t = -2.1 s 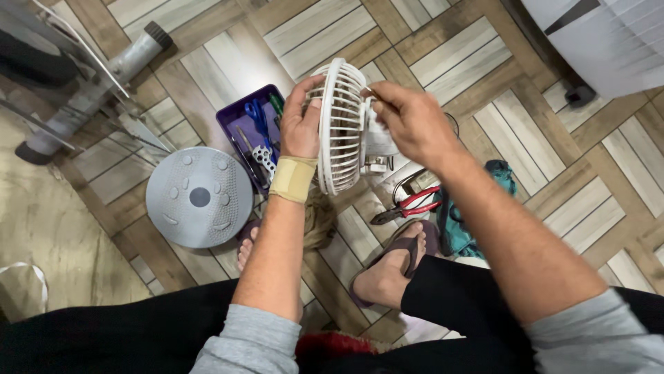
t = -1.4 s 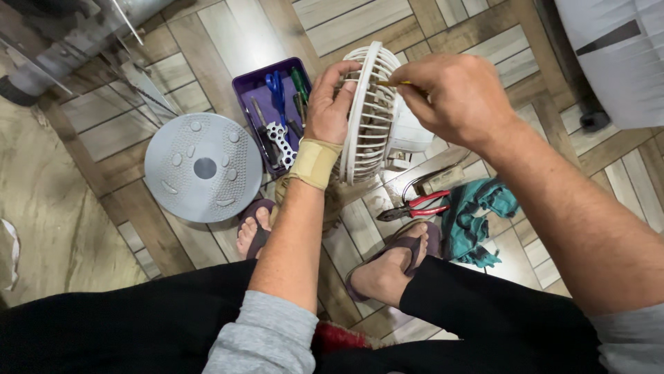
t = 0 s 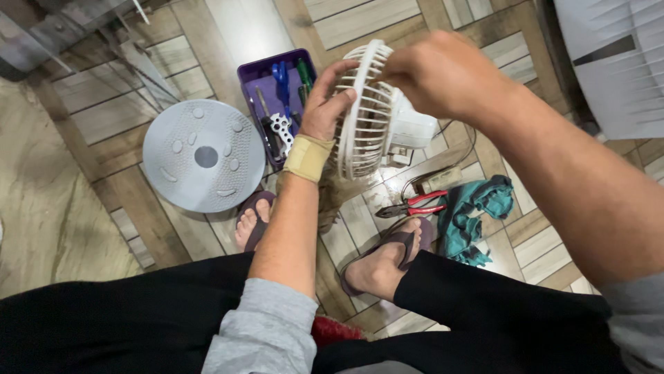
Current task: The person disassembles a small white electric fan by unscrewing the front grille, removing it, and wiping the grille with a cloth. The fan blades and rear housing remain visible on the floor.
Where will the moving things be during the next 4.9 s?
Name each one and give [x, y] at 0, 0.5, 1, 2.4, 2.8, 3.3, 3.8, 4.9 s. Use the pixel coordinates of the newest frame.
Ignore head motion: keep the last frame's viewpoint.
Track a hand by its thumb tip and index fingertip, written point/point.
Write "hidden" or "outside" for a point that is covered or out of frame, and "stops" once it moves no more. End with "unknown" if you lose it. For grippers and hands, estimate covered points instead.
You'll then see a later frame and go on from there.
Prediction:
white front fan grille: [349, 108] [363, 110] [366, 113] [389, 90] [393, 94] [389, 97] [387, 100] [376, 103]
white fan body with blades: [392, 121] [402, 121] [395, 131] [421, 110] [423, 115] [421, 116] [415, 117] [415, 113]
small yellow screwdriver: [378, 78] [439, 102] [392, 107] [451, 80] [445, 81] [437, 83] [425, 89] [406, 98]
left hand: [352, 93]/[356, 63] [369, 108]/[373, 70] [372, 95]/[373, 72] [393, 78]/[398, 51] [400, 84]/[404, 58] [394, 88]/[399, 62] [393, 89]/[394, 65] [380, 91]/[382, 69]
right hand: [387, 80]/[382, 75] [433, 107]/[435, 87] [395, 126]/[404, 102] [476, 96]/[465, 77] [470, 93]/[461, 81] [461, 89]/[442, 82] [442, 114]/[434, 93] [387, 144]/[415, 88]

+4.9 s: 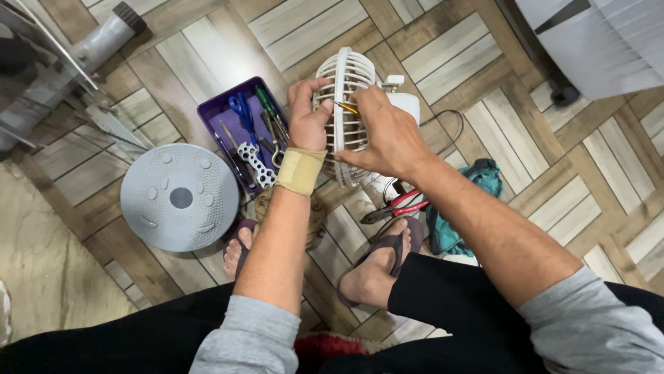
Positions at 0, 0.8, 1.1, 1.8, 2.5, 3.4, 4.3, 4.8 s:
white front fan grille: [330, 114] [310, 121] [316, 113] [301, 71] [290, 65] [272, 79] [275, 60] [310, 61]
white fan body with blades: [368, 116] [393, 108] [414, 105] [487, 93] [466, 79] [451, 64] stops
small yellow screwdriver: [349, 107] [406, 77] [453, 80] [561, 52] [503, 21] [334, 164] stops
olive-brown cloth: [313, 218] [313, 218] [313, 218] [313, 218] [313, 218] [313, 218] [343, 179] [288, 52]
left hand: [331, 102]/[328, 81] [253, 106]/[271, 107] [281, 96]/[275, 92] [231, 87]/[243, 80] [223, 87]/[237, 83] [196, 99]/[225, 96] [225, 98]/[205, 53] [266, 95]/[239, 31]
right hand: [339, 154]/[352, 97] [391, 126]/[405, 97] [425, 110]/[445, 85] [564, 66]/[564, 56] [510, 37]/[510, 24] [408, 181]/[397, 174] [368, 173]/[357, 160] [296, 114]/[282, 84]

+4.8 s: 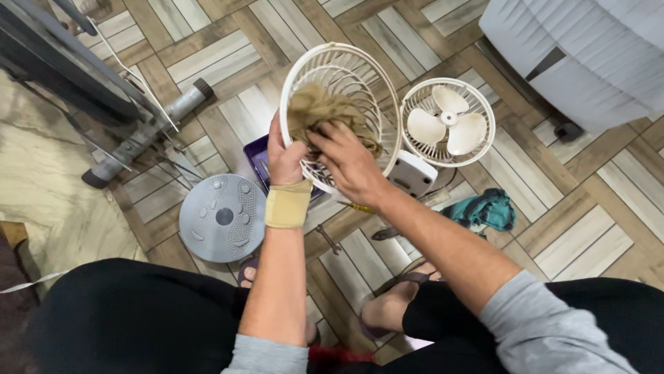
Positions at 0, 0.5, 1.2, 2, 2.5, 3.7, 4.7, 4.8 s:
white front fan grille: [341, 119] [362, 128] [375, 147] [375, 138] [370, 133] [376, 133] [383, 131] [396, 141]
olive-brown cloth: [324, 112] [328, 120] [382, 129] [362, 146] [367, 151] [379, 166] [383, 144] [382, 135]
left hand: [307, 144]/[292, 101] [319, 147]/[310, 101] [339, 152]/[335, 109] [335, 151]/[329, 106] [333, 145]/[322, 102] [341, 147]/[335, 100] [346, 153]/[338, 106] [348, 152]/[342, 106]
right hand: [329, 158]/[319, 135] [348, 157]/[330, 143] [388, 137]/[389, 117] [360, 174]/[358, 158] [360, 173]/[361, 166] [388, 157]/[385, 149] [374, 170]/[378, 141] [366, 165]/[370, 138]

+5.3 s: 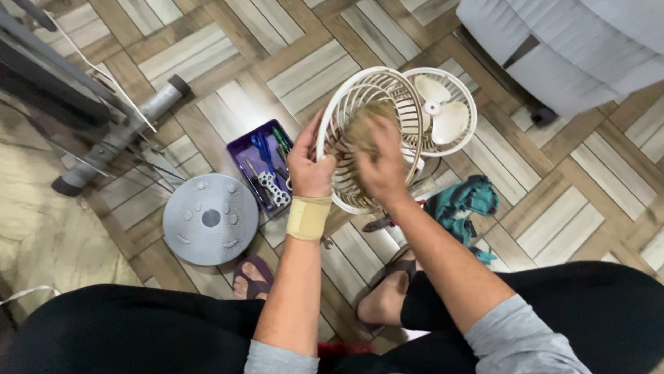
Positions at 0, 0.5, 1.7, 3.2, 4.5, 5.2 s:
white front fan grille: [370, 139] [360, 129] [358, 119] [363, 130] [357, 142] [361, 140]
olive-brown cloth: [368, 125] [351, 107] [385, 129] [352, 143] [333, 167] [358, 135]
left hand: [331, 155]/[318, 111] [326, 150]/[314, 103] [323, 143]/[305, 99] [341, 161]/[333, 140] [311, 160]/[311, 120] [320, 157]/[318, 127]
right hand: [362, 157]/[364, 129] [356, 154]/[344, 134] [374, 148]/[373, 134] [341, 195]/[341, 171] [336, 183]/[331, 170] [371, 134]/[373, 136]

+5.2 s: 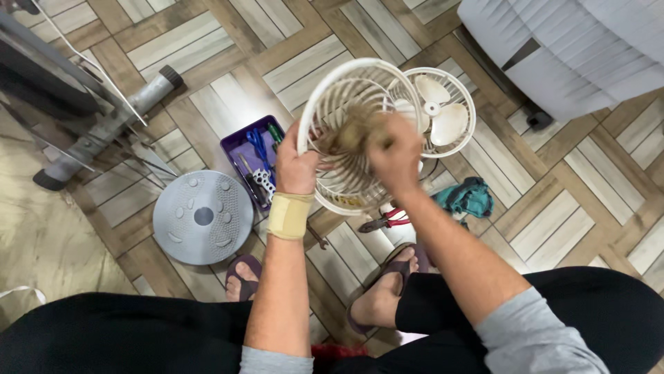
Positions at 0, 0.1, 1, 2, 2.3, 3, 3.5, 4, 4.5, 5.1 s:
white front fan grille: [360, 135] [370, 139] [350, 132] [355, 139] [369, 135] [344, 128] [361, 139] [367, 145] [373, 160] [361, 165]
olive-brown cloth: [358, 130] [371, 101] [340, 186] [347, 186] [340, 132] [342, 171] [342, 138] [332, 135] [364, 87] [341, 108]
left hand: [319, 152]/[316, 121] [326, 155]/[319, 119] [303, 154]/[299, 116] [317, 154]/[316, 118] [325, 153]/[325, 114] [301, 150]/[294, 110] [319, 150]/[318, 110] [319, 159]/[321, 124] [327, 159]/[330, 130] [327, 156]/[326, 136]
right hand: [372, 129]/[374, 131] [377, 110]/[384, 86] [352, 193]/[342, 186] [354, 188]/[348, 173] [349, 145]/[349, 129] [347, 184]/[346, 174] [342, 150]/[342, 139] [338, 143]/[331, 131] [352, 103]/[335, 81] [352, 157]/[317, 114]

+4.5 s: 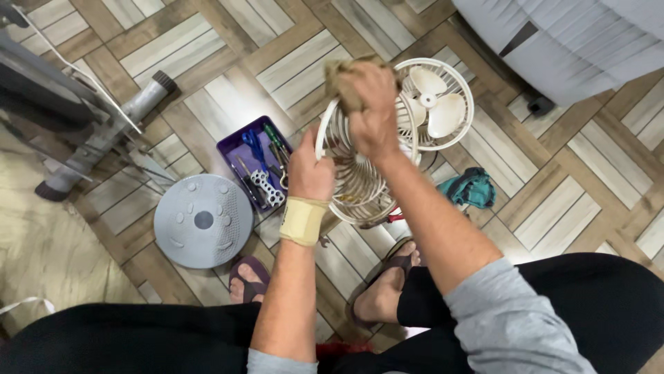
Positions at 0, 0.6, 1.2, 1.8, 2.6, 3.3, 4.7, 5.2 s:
white front fan grille: [365, 156] [354, 161] [355, 157] [361, 157] [363, 151] [344, 171] [331, 166] [304, 129]
olive-brown cloth: [351, 81] [329, 104] [343, 97] [370, 95] [398, 99] [423, 84] [391, 130] [321, 181]
left hand: [319, 156]/[321, 127] [319, 153]/[317, 133] [321, 156]/[320, 131] [324, 158]/[319, 127] [327, 165]/[317, 129] [319, 149]/[314, 133] [303, 136]/[294, 132] [275, 132]/[278, 113]
right hand: [339, 99]/[321, 77] [342, 153]/[305, 111] [341, 120]/[326, 108] [362, 95]/[350, 94] [406, 87]/[407, 81] [490, 54]/[464, 48] [383, 136]/[386, 117] [321, 184]/[322, 177]

